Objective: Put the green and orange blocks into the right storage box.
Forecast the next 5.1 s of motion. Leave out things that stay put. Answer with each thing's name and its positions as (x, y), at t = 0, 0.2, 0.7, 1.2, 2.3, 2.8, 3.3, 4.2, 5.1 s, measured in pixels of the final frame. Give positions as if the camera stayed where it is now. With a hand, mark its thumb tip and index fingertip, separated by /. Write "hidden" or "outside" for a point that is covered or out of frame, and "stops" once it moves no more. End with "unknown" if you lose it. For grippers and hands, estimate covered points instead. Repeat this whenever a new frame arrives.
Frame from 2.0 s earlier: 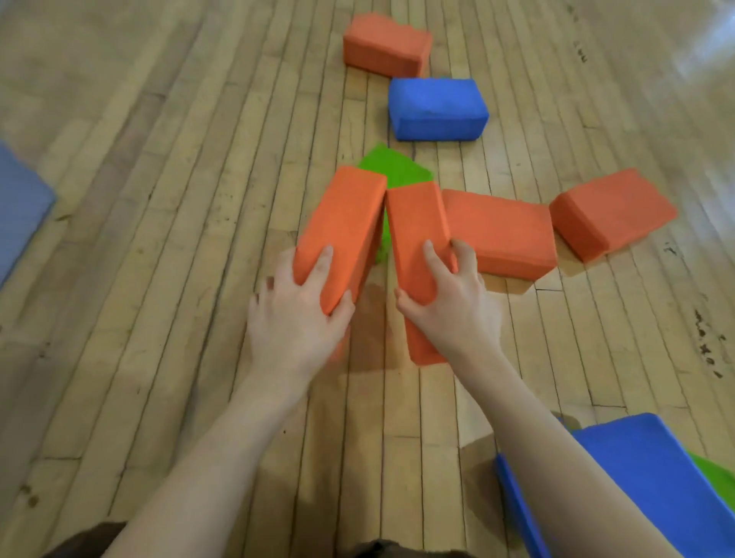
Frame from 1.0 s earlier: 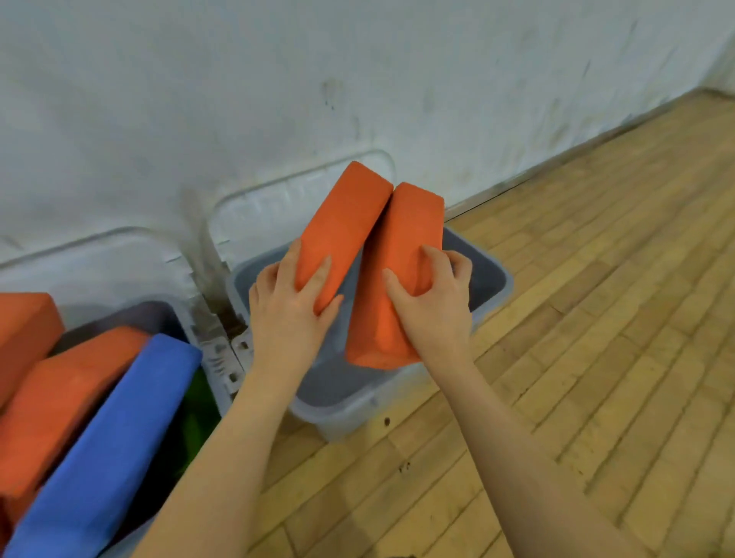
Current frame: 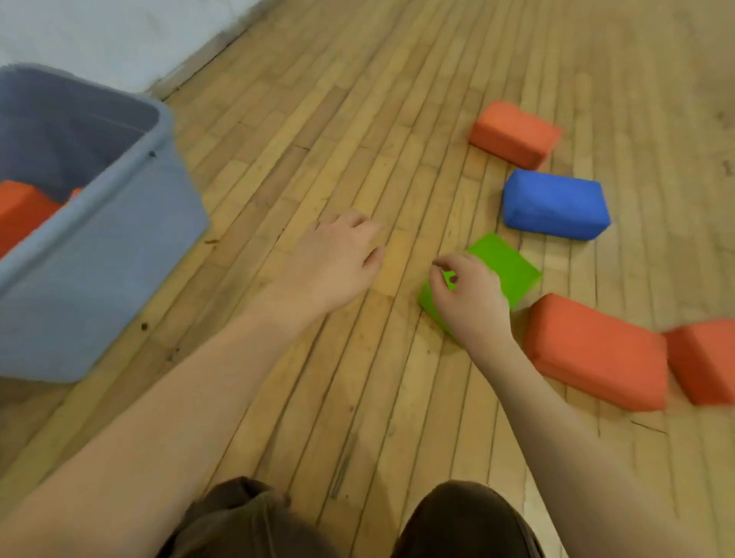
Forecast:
green foam block: (488, 274) (488, 274) (489, 278) (491, 280) (515, 274) (561, 314) (544, 293) outside outside
orange foam block: (597, 351) (597, 351) (597, 351) (597, 351) (608, 356) (659, 365) (624, 325) outside (4, 170)
left hand: (386, 240)/(386, 216) (444, 260)/(440, 235) (451, 319)/(460, 277) (468, 334)/(473, 276) (512, 314)/(521, 276) (570, 352)/(582, 310) (551, 324)/(546, 271) outside (214, 136)/(214, 126)
right hand: (434, 264)/(432, 261) (474, 285)/(481, 264) (454, 319)/(478, 289) (496, 303)/(499, 289) (551, 317)/(577, 298) (641, 351)/(681, 323) (602, 337)/(651, 295) outside (251, 131)/(253, 130)

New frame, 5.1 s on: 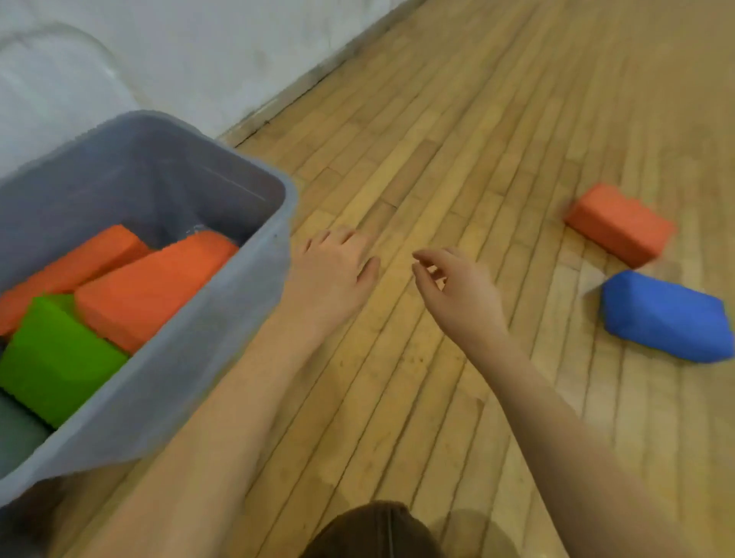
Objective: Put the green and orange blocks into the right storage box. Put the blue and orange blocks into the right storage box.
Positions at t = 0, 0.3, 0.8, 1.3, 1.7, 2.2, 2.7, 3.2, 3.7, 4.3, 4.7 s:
blue foam block: (666, 316) (666, 316) (666, 316) (683, 309) (671, 311) (663, 297) (626, 233) (612, 218) (612, 228) (619, 257) (631, 259)
orange foam block: (620, 224) (620, 224) (620, 224) (620, 224) (620, 224) (620, 224) (620, 224) (629, 222) (639, 246) (655, 271) (662, 265)
left hand: (374, 259)/(368, 239) (587, 224)/(583, 207) (656, 296)/(656, 273) (658, 317)/(648, 293) (649, 293)/(633, 267) (639, 310)/(626, 275) (623, 256)/(607, 238) (617, 246)/(603, 223) (609, 260)/(594, 240) (613, 294)/(600, 274) (618, 293)/(612, 262)
right hand: (416, 259)/(409, 249) (627, 251)/(617, 244) (671, 318)/(681, 296) (669, 319)/(666, 306) (657, 291)/(646, 286) (667, 308)/(670, 282) (663, 267)/(672, 246) (638, 251)/(652, 231) (648, 273)/(648, 268) (688, 298)/(688, 285) (645, 302)/(671, 277)

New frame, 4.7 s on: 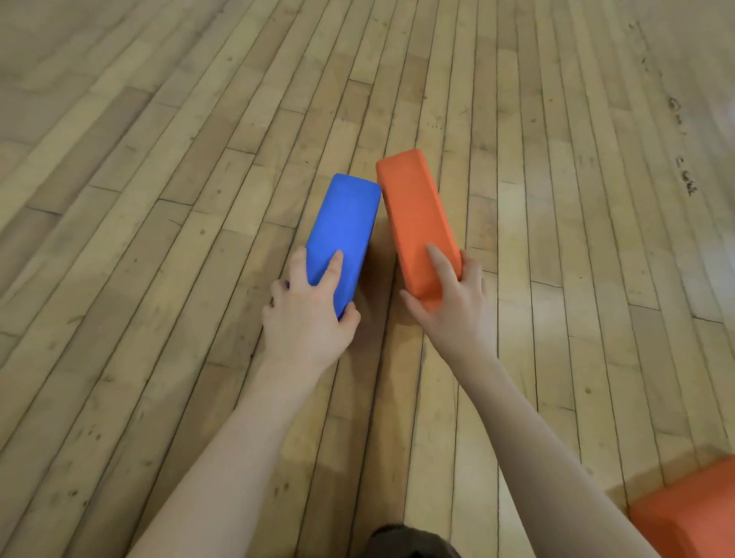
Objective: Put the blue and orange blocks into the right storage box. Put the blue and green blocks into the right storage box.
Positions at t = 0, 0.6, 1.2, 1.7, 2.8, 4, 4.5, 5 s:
blue foam block: (340, 242) outside hidden hidden hidden hidden hidden hidden
orange foam block: (419, 227) outside hidden hidden hidden hidden hidden hidden
left hand: (351, 296)/(335, 246) outside unknown
right hand: (401, 295)/(430, 245) outside unknown

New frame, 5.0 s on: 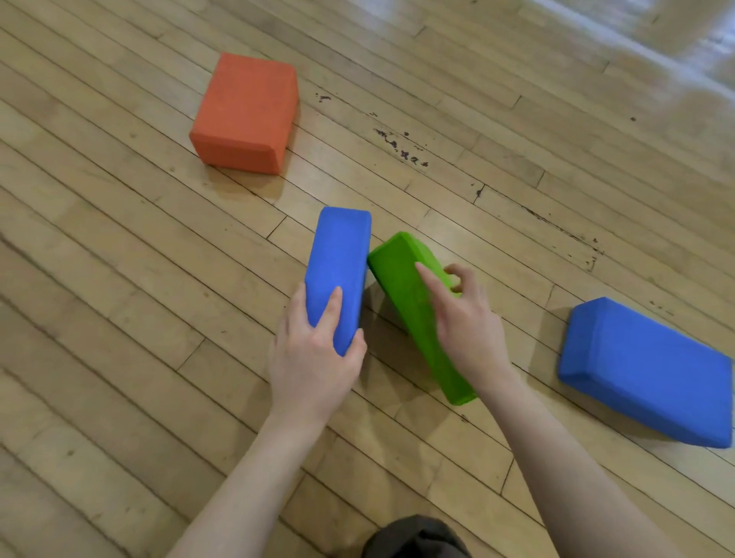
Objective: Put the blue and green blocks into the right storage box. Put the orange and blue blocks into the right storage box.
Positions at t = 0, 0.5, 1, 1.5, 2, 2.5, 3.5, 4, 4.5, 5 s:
blue foam block: (338, 276) (273, 254) outside hidden hidden hidden hidden hidden hidden hidden
green foam block: (423, 313) (366, 273) outside hidden hidden hidden hidden hidden hidden hidden
orange foam block: (245, 113) (245, 113) (245, 113) (245, 113) (245, 113) (245, 113) (245, 113) (240, 101) (190, 136) (265, 185)
left hand: (357, 329)/(338, 298) (295, 296)/(270, 259) outside unknown
right hand: (428, 299)/(418, 262) (344, 294)/(358, 232) outside unknown

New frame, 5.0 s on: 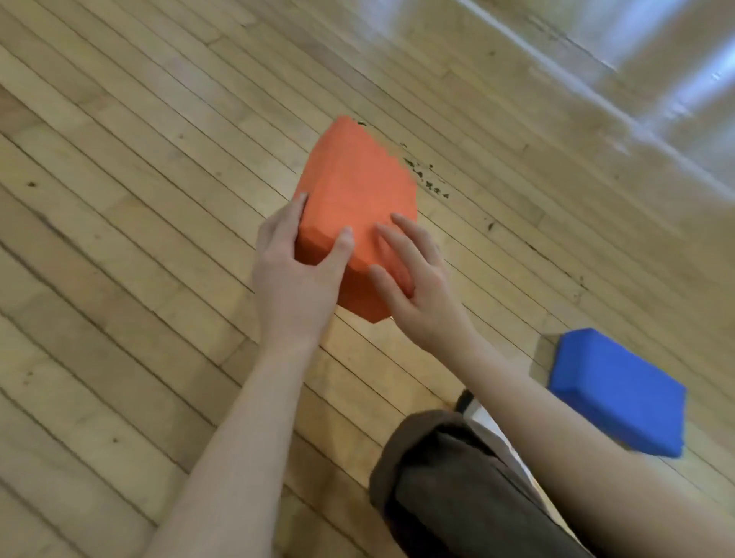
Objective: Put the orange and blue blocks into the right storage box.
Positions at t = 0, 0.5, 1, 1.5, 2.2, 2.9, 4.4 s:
orange foam block: (356, 216) (541, 318) (546, 308) (484, 306) (424, 270) hidden hidden
blue foam block: (620, 391) (620, 391) (627, 385) (555, 370) (507, 325) hidden hidden
left hand: (347, 224)/(303, 187) (572, 359)/(556, 321) (571, 354)/(561, 324) (510, 353)/(491, 318) (460, 292)/(429, 257) unknown
right hand: (369, 265)/(373, 226) (574, 373)/(592, 347) (575, 368)/(575, 350) (551, 318)/(554, 297) (473, 298)/(482, 254) unknown

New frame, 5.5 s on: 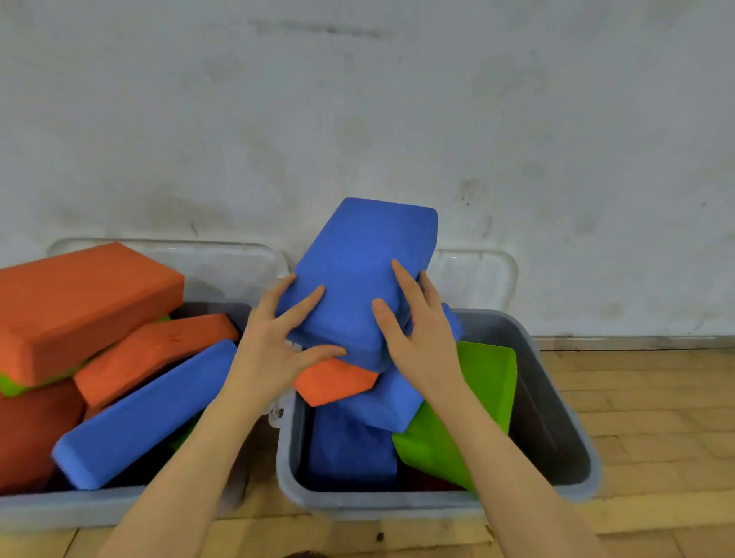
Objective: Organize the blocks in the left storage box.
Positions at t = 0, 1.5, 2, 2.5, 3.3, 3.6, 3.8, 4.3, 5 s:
blue foam block: (396, 389) (396, 389) (396, 389) (396, 389) (405, 363) (412, 351) (414, 351) (419, 277) (254, 242)
green foam block: (471, 408) (471, 408) (471, 408) (471, 408) (460, 403) (461, 404) (466, 403) (486, 345) (384, 262)
orange foam block: (333, 380) (341, 335) (350, 299) (254, 267) (290, 293) stops
blue foam block: (362, 280) (283, 341) stops
left hand: (347, 355)/(318, 284) (312, 362)/(309, 340) (337, 335)/(331, 298) (257, 313)/(252, 281) (398, 430)/(403, 359) (417, 386)/(411, 343) (424, 401)/(428, 352) (428, 333)/(436, 292) (269, 315)/(287, 258)
right hand: (374, 301)/(398, 254) (331, 370)/(350, 328) (373, 321)/(382, 301) (287, 303)/(289, 282) (436, 399)/(446, 391) (435, 449)/(464, 393) (439, 453)/(461, 396) (452, 385)/(478, 359) (360, 303)/(389, 271)

